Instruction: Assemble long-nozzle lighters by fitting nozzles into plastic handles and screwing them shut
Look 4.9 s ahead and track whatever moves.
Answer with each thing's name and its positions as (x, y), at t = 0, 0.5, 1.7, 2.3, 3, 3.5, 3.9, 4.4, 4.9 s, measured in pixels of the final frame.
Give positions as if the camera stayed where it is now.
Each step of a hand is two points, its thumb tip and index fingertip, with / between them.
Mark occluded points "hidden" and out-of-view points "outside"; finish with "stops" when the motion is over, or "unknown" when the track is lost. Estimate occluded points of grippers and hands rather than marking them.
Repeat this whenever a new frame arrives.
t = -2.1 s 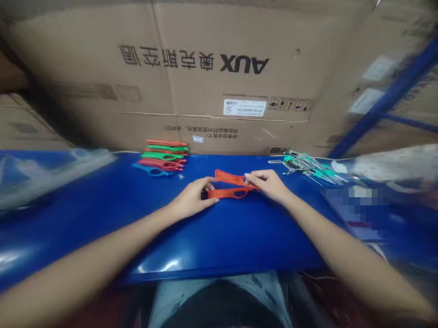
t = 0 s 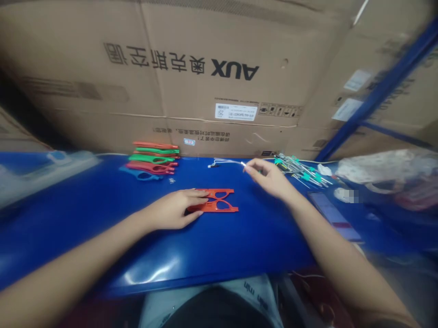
orange lighter handle half: (213, 207) (207, 204) (210, 203) (209, 204) (208, 202) (209, 212) (209, 216) (209, 214) (210, 207)
metal nozzle with wires and green collar: (241, 164) (226, 190) (227, 190) (230, 202) (227, 202) (225, 209) (226, 210) (228, 207) (229, 205)
left hand: (200, 213)/(213, 203) (202, 201)/(206, 189) (202, 204)/(206, 201) (201, 204)/(205, 200) (202, 207)/(206, 205) (202, 209)/(207, 208) (202, 214)/(209, 210) (201, 220)/(211, 206) (204, 212)/(209, 206)
right hand: (247, 162)/(248, 168) (228, 191)/(237, 194) (231, 192)/(235, 196) (228, 206)/(238, 203) (230, 203)/(227, 203) (231, 211)/(228, 213) (233, 211)/(229, 214) (234, 209)/(231, 212) (235, 207)/(231, 210)

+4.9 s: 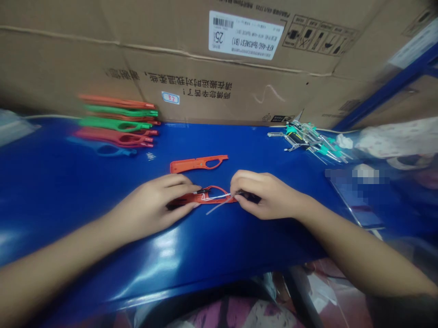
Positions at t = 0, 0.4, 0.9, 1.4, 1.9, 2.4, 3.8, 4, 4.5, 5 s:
right hand: (240, 197)/(235, 201) (239, 196)/(233, 200) (238, 192)/(231, 194) (239, 196)/(231, 199) (240, 197)/(233, 199) (239, 190)/(234, 192) (237, 195)/(232, 195) (236, 194)/(229, 195) (234, 193)/(231, 196) (231, 194)/(230, 196)

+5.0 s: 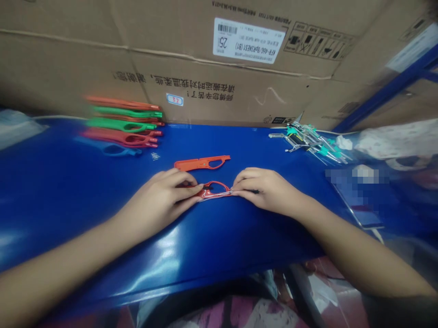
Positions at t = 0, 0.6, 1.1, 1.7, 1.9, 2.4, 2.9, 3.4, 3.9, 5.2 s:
metal nozzle with wires and green collar: (231, 192) (231, 192) (235, 193) (234, 193) (234, 194) (235, 194) (224, 196) (221, 197) (222, 195) (221, 192)
left hand: (201, 198)/(205, 192) (201, 200)/(207, 194) (203, 202)/(208, 195) (203, 203)/(208, 196) (202, 203)/(207, 195) (206, 200)/(210, 194) (203, 205)/(212, 204) (202, 207)/(213, 203) (203, 206)/(216, 201) (198, 207)/(207, 195)
right hand: (234, 193)/(233, 196) (236, 193)/(236, 195) (238, 193)/(237, 194) (237, 196)/(237, 196) (236, 192)/(238, 196) (234, 197)/(226, 193) (232, 201)/(231, 204) (228, 198)/(224, 200) (230, 197)/(226, 201) (230, 193)/(225, 196)

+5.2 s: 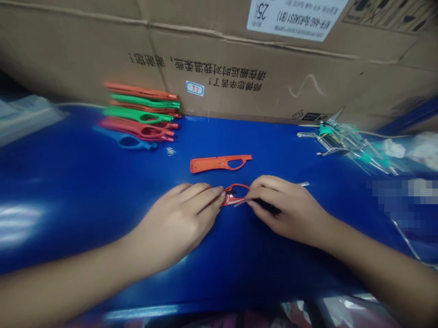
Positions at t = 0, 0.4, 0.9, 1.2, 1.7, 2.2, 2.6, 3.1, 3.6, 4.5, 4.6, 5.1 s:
metal nozzle with wires and green collar: (244, 200) (245, 200) (279, 206) stops
left hand: (215, 214)/(226, 200) (211, 217)/(229, 201) (218, 209)/(232, 198) (217, 211)/(235, 201) (216, 215)/(237, 204) (215, 214)/(237, 204) (215, 214)/(236, 204) stops
right hand: (253, 202)/(247, 203) (254, 203)/(245, 203) (270, 168)/(262, 169) (330, 143)/(327, 139) (319, 148)/(324, 140) (344, 145)/(352, 142) (321, 135)/(325, 127) (307, 124)/(312, 117) (311, 118)/(316, 109) (316, 119)/(321, 114) (317, 117)/(322, 112) (329, 114)/(330, 112)

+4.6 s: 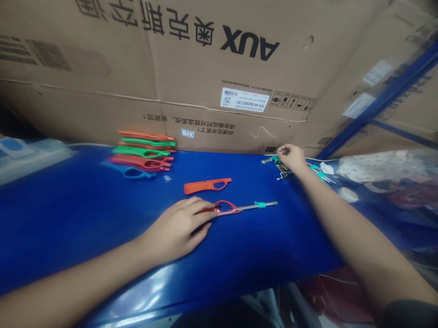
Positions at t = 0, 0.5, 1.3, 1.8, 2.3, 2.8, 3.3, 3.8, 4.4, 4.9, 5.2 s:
orange lighter handle half: (216, 209) (217, 210) (216, 214) (216, 213) (215, 215) (216, 216) (216, 218) (215, 218) stops
green plastic trigger: (276, 158) (275, 154) (248, 190) (240, 196) (235, 190) (238, 195) (227, 210) (225, 215) (221, 216) stops
right hand: (274, 150)/(277, 147) (277, 149)/(278, 148) (242, 184)/(247, 186) (244, 185)/(244, 183) (239, 197)/(242, 199) (243, 201)/(245, 197) (237, 211)/(235, 214) (234, 214)/(232, 218) (231, 218)/(228, 220) stops

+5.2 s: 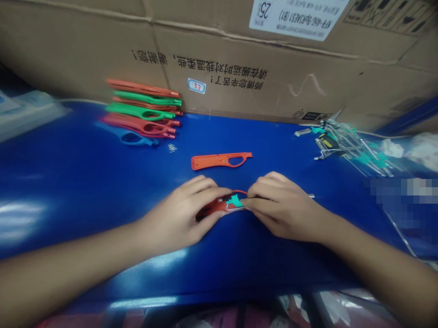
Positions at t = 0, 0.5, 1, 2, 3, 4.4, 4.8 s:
small metal lighter part: (302, 132) (302, 132) (302, 132) (302, 132) (302, 132) (298, 136) (229, 198)
left hand: (224, 209)/(235, 194) (224, 214)/(238, 203) (222, 216)/(238, 203) (224, 213)/(229, 203) (221, 210)/(228, 196) (223, 205)/(234, 188) (227, 211)/(238, 189)
right hand: (250, 206)/(243, 207) (252, 210)/(243, 206) (258, 223)/(235, 208) (260, 224)/(234, 207) (256, 223)/(234, 186) (299, 144)/(300, 140) (231, 206)/(228, 199)

